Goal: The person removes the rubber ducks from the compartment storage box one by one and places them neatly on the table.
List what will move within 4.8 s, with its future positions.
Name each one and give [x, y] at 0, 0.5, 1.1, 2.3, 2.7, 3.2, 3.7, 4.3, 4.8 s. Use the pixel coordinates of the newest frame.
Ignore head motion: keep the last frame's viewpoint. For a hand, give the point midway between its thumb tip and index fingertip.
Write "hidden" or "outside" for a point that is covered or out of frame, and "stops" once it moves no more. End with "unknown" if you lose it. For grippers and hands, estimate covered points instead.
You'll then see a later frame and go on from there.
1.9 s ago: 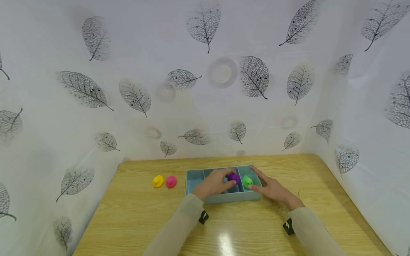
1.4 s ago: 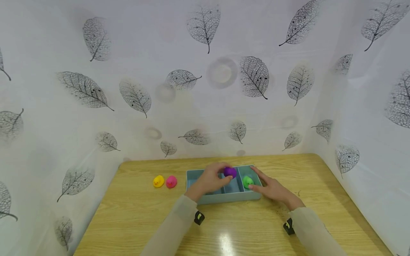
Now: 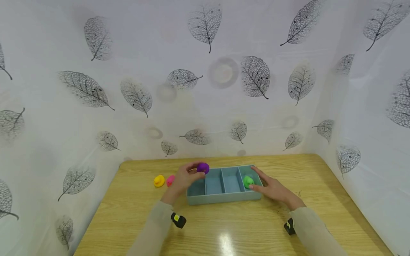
purple rubber duck: [203, 169] [191, 167] [178, 167] [155, 168] [151, 169] [148, 172] [148, 175] [148, 179] [148, 180]
left hand: [205, 169] [193, 168] [178, 168] [154, 168] [149, 170] [145, 172] [146, 176] [147, 179] [145, 180]

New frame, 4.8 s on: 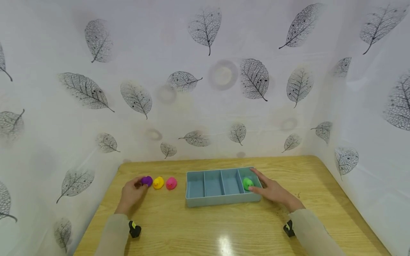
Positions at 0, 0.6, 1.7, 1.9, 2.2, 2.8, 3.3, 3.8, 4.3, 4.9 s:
left hand: [145, 182] [145, 183] [144, 169] [152, 167] [164, 165] [184, 165] [207, 166] [227, 173] [235, 173] [241, 175]

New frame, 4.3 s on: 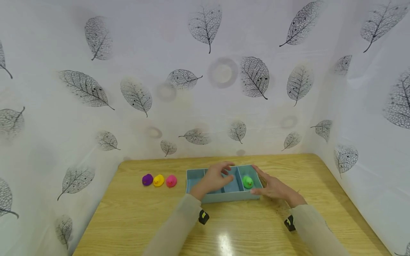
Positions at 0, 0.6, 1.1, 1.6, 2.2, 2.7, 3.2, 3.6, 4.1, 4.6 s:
left hand: [234, 171] [241, 173] [244, 174] [247, 175] [249, 179] stops

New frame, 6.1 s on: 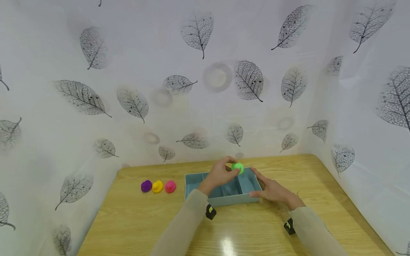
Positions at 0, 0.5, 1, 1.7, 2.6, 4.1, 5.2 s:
green rubber duck: [238, 169] [232, 168] [224, 167] [211, 167] [195, 171] [169, 170] [149, 173]
left hand: [240, 168] [234, 166] [225, 165] [212, 165] [195, 168] [168, 167] [147, 171]

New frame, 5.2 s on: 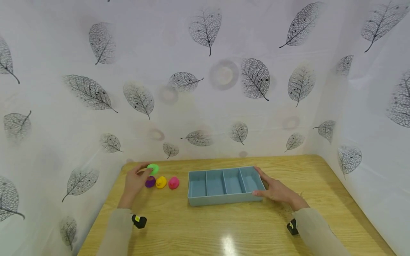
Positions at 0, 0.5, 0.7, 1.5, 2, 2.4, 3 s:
green rubber duck: [153, 169] [147, 171] [146, 172] [137, 175] [138, 179] stops
left hand: [151, 166] [145, 167] [142, 168] [135, 172] [136, 176] stops

